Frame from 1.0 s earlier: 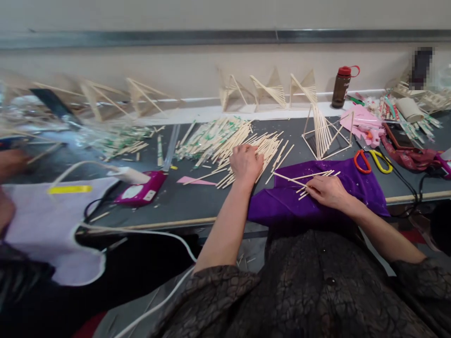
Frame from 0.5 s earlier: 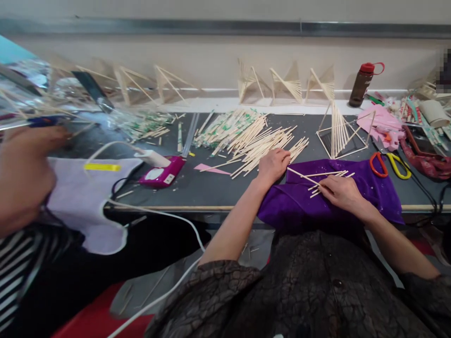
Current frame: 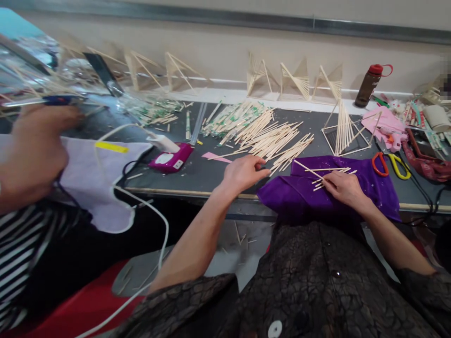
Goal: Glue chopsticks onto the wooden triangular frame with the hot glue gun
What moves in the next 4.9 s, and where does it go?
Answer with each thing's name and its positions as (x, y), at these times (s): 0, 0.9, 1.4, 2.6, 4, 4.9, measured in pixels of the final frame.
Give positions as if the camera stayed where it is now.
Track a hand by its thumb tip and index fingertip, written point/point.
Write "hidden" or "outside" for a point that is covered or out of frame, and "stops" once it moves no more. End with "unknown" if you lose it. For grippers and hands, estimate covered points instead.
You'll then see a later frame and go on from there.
short wooden chopstick: hidden hidden hidden (288, 130) (348, 139) (324, 131)
thin wooden chopstick: (328, 169) (328, 169) (328, 169) (328, 169) (326, 169) (315, 133)
long wooden chopstick: (311, 171) (314, 139) (310, 143) (291, 150) (299, 147) hidden
left hand: (268, 171)/(265, 166) (282, 143)/(286, 146) unknown
right hand: (324, 181)/(324, 183) (322, 153)/(320, 147) (315, 149)/(315, 144) (301, 132)/(298, 138) (357, 118)/(359, 128) (325, 127)/(325, 131)

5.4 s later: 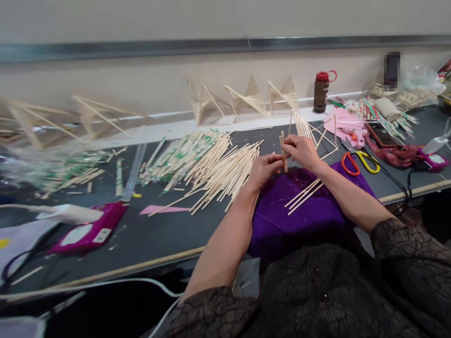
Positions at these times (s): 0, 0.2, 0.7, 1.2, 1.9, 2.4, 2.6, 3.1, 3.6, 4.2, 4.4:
short wooden chopstick: (285, 152) (284, 153) (293, 145) (316, 116) (312, 113) (309, 125) (309, 129) (307, 133) stops
thin wooden chopstick: (283, 154) (283, 154) (276, 154) (284, 186) stops
left hand: (287, 163)/(287, 160) (287, 163)/(287, 161) (280, 164)/(278, 160) (300, 155)/(303, 155) (314, 144)/(310, 148) (300, 136)/(296, 139) (307, 136)/(305, 140) (310, 139)/(311, 142) (311, 141)/(310, 142) stops
right hand: (284, 147)/(284, 151) (284, 148)/(284, 152) (293, 134)/(293, 137) (311, 117)/(313, 116) (309, 96)/(315, 97) (309, 102)/(311, 102) (306, 108)/(307, 108) (303, 115)/(304, 115) (304, 117)/(304, 117) (302, 121)/(304, 119) (302, 122)/(303, 122)

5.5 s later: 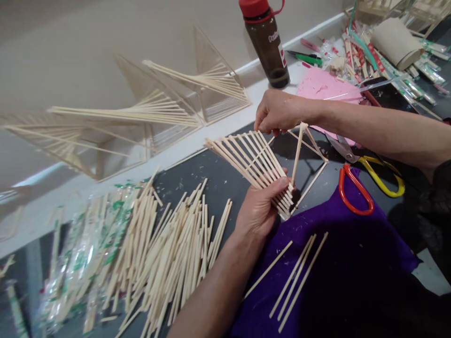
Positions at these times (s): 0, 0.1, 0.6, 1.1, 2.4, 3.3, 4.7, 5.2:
wooden triangular chopstick frame: (273, 169) (273, 169) (274, 170) (274, 172) (261, 177) (263, 178) (270, 174) (270, 174)
pink hot glue gun: (352, 129) (352, 129) (352, 129) (352, 129) (352, 129) hidden hidden (356, 111)
short wooden chopstick: (273, 158) (272, 158) (273, 157) (272, 159) (261, 166) (262, 166) (228, 253) hidden
left hand: (293, 179)/(285, 173) (293, 179)/(285, 173) (294, 179)/(286, 173) (291, 183)/(283, 175) (266, 200)/(261, 190) (265, 201)/(262, 192) (252, 266)/(246, 244) (259, 278)/(260, 248)
right hand: (266, 130)/(258, 133) (266, 130)/(258, 133) (266, 130)/(259, 134) (266, 132)/(258, 136) (268, 136)/(260, 141) (263, 133)/(261, 133) (343, 145)/(335, 144) (358, 120)/(363, 120)

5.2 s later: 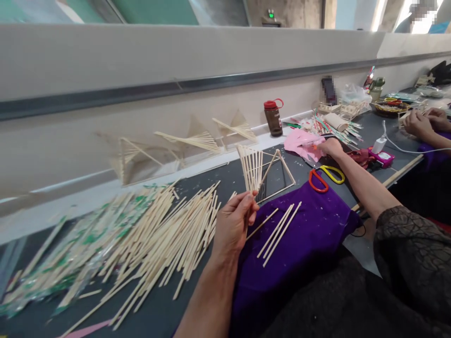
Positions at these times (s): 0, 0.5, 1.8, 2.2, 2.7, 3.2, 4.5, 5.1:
pink hot glue gun: (317, 147) hidden (279, 169) (279, 169) (280, 167) (281, 168) (271, 189) (272, 190)
short wooden chopstick: hidden hidden (238, 199) (238, 199) (236, 198) (237, 197) (199, 198) (197, 199)
left hand: (256, 195)/(256, 194) (258, 195)/(257, 193) (237, 191)/(249, 195) (237, 192)/(250, 194) (236, 193)/(248, 195) (236, 193)/(248, 194) (188, 191)/(186, 192) (181, 192)/(180, 193)

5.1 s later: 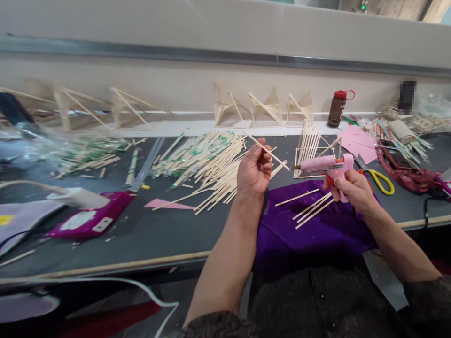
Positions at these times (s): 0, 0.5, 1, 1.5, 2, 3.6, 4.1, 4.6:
pink hot glue gun: (331, 167) (330, 167) (332, 168) (344, 152) (350, 162) (367, 156) stops
short wooden chopstick: (268, 152) (269, 152) (268, 151) (268, 151) (267, 150) (284, 157) (289, 159) (300, 152)
left hand: (261, 142)/(262, 142) (262, 142)/(262, 142) (261, 142)/(261, 142) (263, 143)/(264, 142) (261, 146)/(268, 143) (287, 149)/(285, 150) (296, 157)/(288, 156) (302, 147)/(295, 150)
right hand: (335, 179)/(328, 185) (332, 178)/(328, 187) (335, 179)/(329, 185) (352, 166)/(339, 161) (357, 189)/(348, 167) (376, 146)/(372, 147) unknown

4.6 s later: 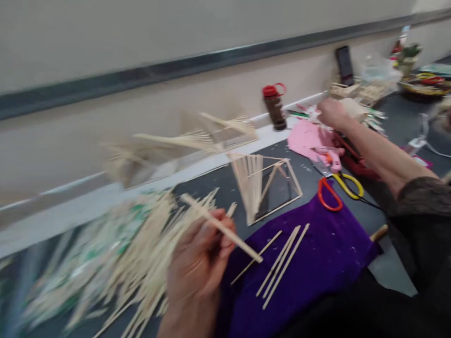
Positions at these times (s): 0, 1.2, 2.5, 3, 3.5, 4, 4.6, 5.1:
short wooden chopstick: (223, 228) (195, 135) (264, 169) (264, 178) stops
left hand: (219, 226)/(218, 223) (200, 123)/(193, 135) (253, 173)/(258, 176) (257, 177)/(262, 178) stops
right hand: (318, 119)/(318, 116) (200, 143)/(205, 146) (261, 160)/(261, 163) (264, 169)/(263, 171) (261, 172)/(260, 172) stops

